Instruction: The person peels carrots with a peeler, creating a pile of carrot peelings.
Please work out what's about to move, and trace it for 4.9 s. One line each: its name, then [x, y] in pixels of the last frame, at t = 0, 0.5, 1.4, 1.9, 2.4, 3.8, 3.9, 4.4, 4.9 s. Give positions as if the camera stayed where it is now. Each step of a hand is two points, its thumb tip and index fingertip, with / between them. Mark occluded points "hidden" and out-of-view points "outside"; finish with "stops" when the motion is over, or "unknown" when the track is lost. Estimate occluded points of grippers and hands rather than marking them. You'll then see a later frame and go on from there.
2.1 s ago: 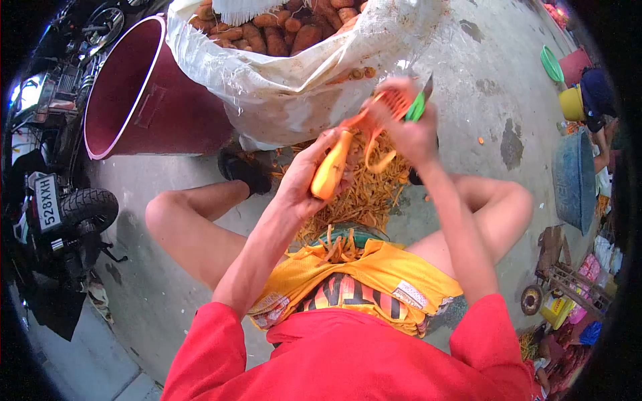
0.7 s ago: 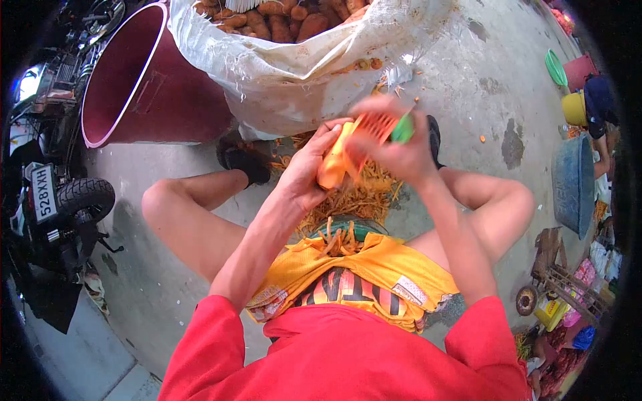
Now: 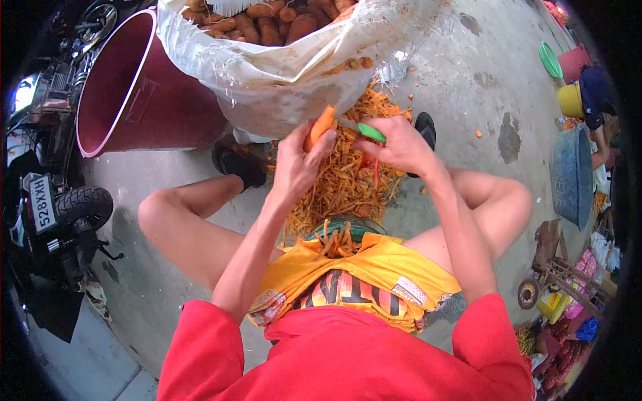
orange plastic peeler: [371, 163] [365, 164] [361, 169] [360, 177] [359, 176] [359, 167] [359, 169] [384, 151] [378, 156]
green-handled knife: [363, 129] [357, 125] [352, 130] [344, 140] [344, 138] [356, 130] [353, 133] [382, 109] [369, 113]
tapered carrot: [320, 128] [318, 129] [323, 129] [314, 128] [317, 127] [321, 129] [322, 129] [308, 134] hidden
left hand: [332, 136]/[324, 135] [333, 134]/[324, 129] [338, 139]/[327, 135] [349, 147]/[329, 128] [341, 135]/[325, 133] [337, 137]/[329, 121] [335, 139]/[327, 123] [316, 139]/[306, 125] [207, 34]/[205, 19]
right hand: [361, 144]/[363, 132] [357, 138]/[361, 133] [352, 143]/[356, 136] [353, 153]/[354, 145] [356, 153]/[358, 146] [350, 141]/[354, 131] [349, 145]/[349, 132] [377, 124]/[388, 125] [371, 131]/[382, 127]

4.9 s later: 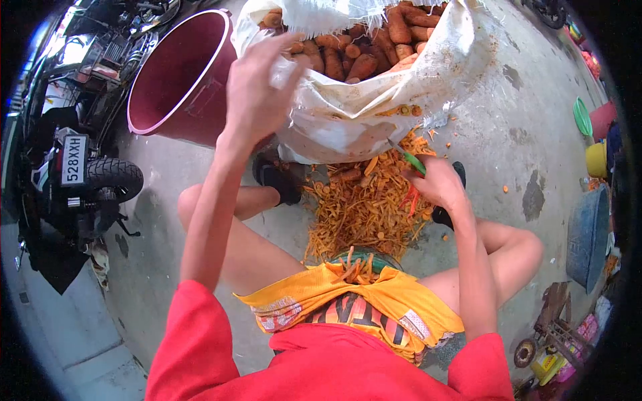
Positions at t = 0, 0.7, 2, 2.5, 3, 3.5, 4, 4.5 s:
orange plastic peeler: [411, 197] [425, 203] [414, 174] [393, 187] [428, 148] [397, 183] [407, 174] [431, 146]
green-handled knife: [410, 157] [418, 165] [455, 163] [428, 178] [458, 143] [428, 176] [443, 165] [459, 144]
slender carrot: hidden [290, 60] [371, 180] [370, 202] [370, 191] [368, 196] stops
left hand: [294, 60]/[290, 45] [284, 68]/[291, 43] [369, 155]/[388, 158] [373, 162]/[390, 164] [369, 165]/[383, 167] [372, 162]/[388, 168] [374, 166]/[387, 167] [370, 169]/[383, 173]
right hand: [409, 174]/[419, 171] [420, 179]/[430, 174] [405, 168]/[418, 149] [387, 182]/[397, 162] [408, 153]/[419, 139] [399, 169]/[409, 155] [408, 152]/[417, 143] [416, 146]/[423, 139]

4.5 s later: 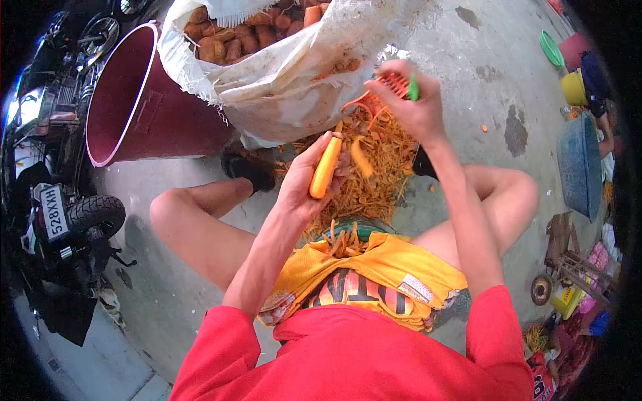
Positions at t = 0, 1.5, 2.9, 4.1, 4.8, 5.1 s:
orange plastic peeler: [381, 94] [343, 161] [338, 163] [352, 171] [375, 156] [379, 154]
green-handled knife: [413, 85] [381, 150] [379, 146] [346, 137] [364, 116] [365, 114]
slender carrot: [326, 165] [329, 171] [323, 171] [315, 137] [114, 116] hidden
left hand: [323, 136]/[339, 137] [322, 133]/[340, 136] [320, 130]/[337, 132] [329, 141]/[321, 135] [135, 59]/[158, 43] [216, 52]/[201, 46]
right hand: [364, 98]/[371, 89] [347, 127]/[356, 111] [340, 136]/[347, 118] [338, 149]/[343, 138] [364, 137]/[377, 127] [369, 134]/[377, 122]

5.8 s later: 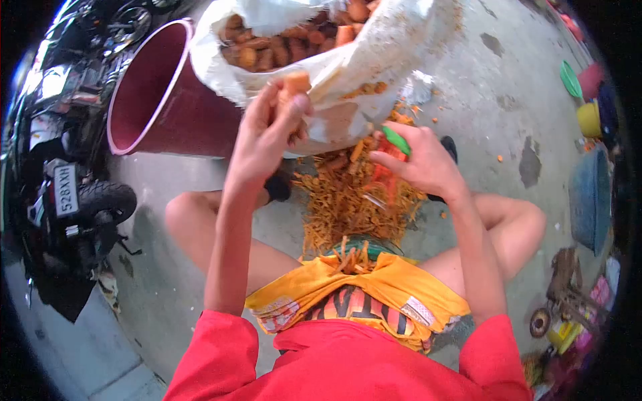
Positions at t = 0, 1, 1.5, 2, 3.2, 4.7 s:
orange plastic peeler: [385, 172] [411, 144] [394, 147] [416, 116] [432, 109] [424, 118]
green-handled knife: [392, 136] [440, 115] [443, 119] [461, 98] [482, 100] [478, 105]
thick stubby carrot: [292, 98] [342, 151] [368, 158] [365, 178] stops
left hand: [300, 96]/[303, 87] [339, 135]/[347, 123] [370, 189]/[365, 134] [360, 211]/[367, 143] [359, 223]/[371, 143] [362, 224]/[369, 144]
right hand: [378, 155]/[386, 141] [405, 128]/[412, 122] [384, 137]/[398, 116] [405, 110]/[414, 99] [415, 106]/[426, 95] [409, 116]/[421, 104]

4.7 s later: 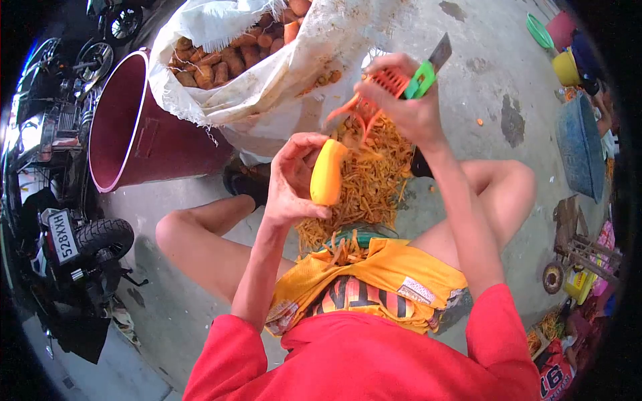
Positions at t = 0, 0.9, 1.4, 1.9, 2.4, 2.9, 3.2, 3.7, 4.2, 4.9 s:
orange plastic peeler: [371, 98] [364, 104] [358, 111] [375, 98] [368, 96] [357, 121] [367, 107] [356, 167] [333, 181] [370, 168]
green-handled knife: [426, 72] [418, 80] [402, 81] [431, 69] [417, 69] [414, 83] [423, 74] [343, 134] [318, 154] [356, 128]
thick stubby carrot: [327, 172] [321, 160] [321, 151] [329, 167] [326, 165] [323, 153] [325, 158] [297, 146] [297, 147] [188, 127]
left hand: [328, 217]/[324, 136] [329, 199]/[321, 127] [327, 187]/[322, 123] [328, 208]/[328, 132] [323, 202]/[325, 131] [319, 192]/[320, 124] [319, 197]/[322, 127] [268, 131]/[303, 151] [279, 134]/[298, 146] [179, 127]/[206, 117]
right hand: [355, 100]/[366, 85] [351, 104]/[363, 86] [346, 98]/[356, 84] [364, 86]/[370, 76] [355, 93]/[364, 75] [350, 101]/[359, 82] [356, 95]/[364, 76] [340, 149]/[347, 135] [325, 159]/[319, 146] [360, 146]/[371, 138]

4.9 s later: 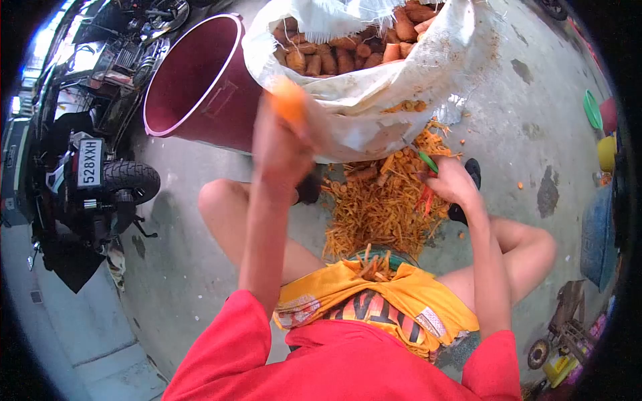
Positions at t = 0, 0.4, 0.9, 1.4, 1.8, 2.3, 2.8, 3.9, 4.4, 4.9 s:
orange plastic peeler: [425, 198] [424, 193] [431, 194] [431, 185] [435, 179] [430, 190] [422, 192] [444, 171] [445, 155] [441, 149]
green-handled knife: [424, 158] [422, 155] [425, 155] [434, 146] [443, 143] [432, 151] [430, 159] [459, 141] [488, 134] [482, 130]
short dark-spotted carrot: hidden hidden hidden hidden hidden [406, 149] [394, 151] [403, 157] [407, 169] [398, 161]
left hand: [277, 99]/[308, 100] [319, 42]/[315, 44] [316, 69]/[307, 61] [326, 70]/[310, 57] [337, 68]/[320, 58] [409, 157]/[402, 140] [402, 154]/[398, 139] [405, 167]/[402, 136] [410, 198]/[415, 139] [398, 190]/[405, 138]
right hand: [423, 176]/[433, 172] [422, 176]/[432, 169] [428, 172]/[436, 164] [428, 164]/[438, 154] [434, 159]/[443, 149] [427, 164]/[433, 160] [421, 170]/[426, 163] [442, 152]/[447, 152] [443, 143]/[456, 131] [439, 136]/[451, 126]

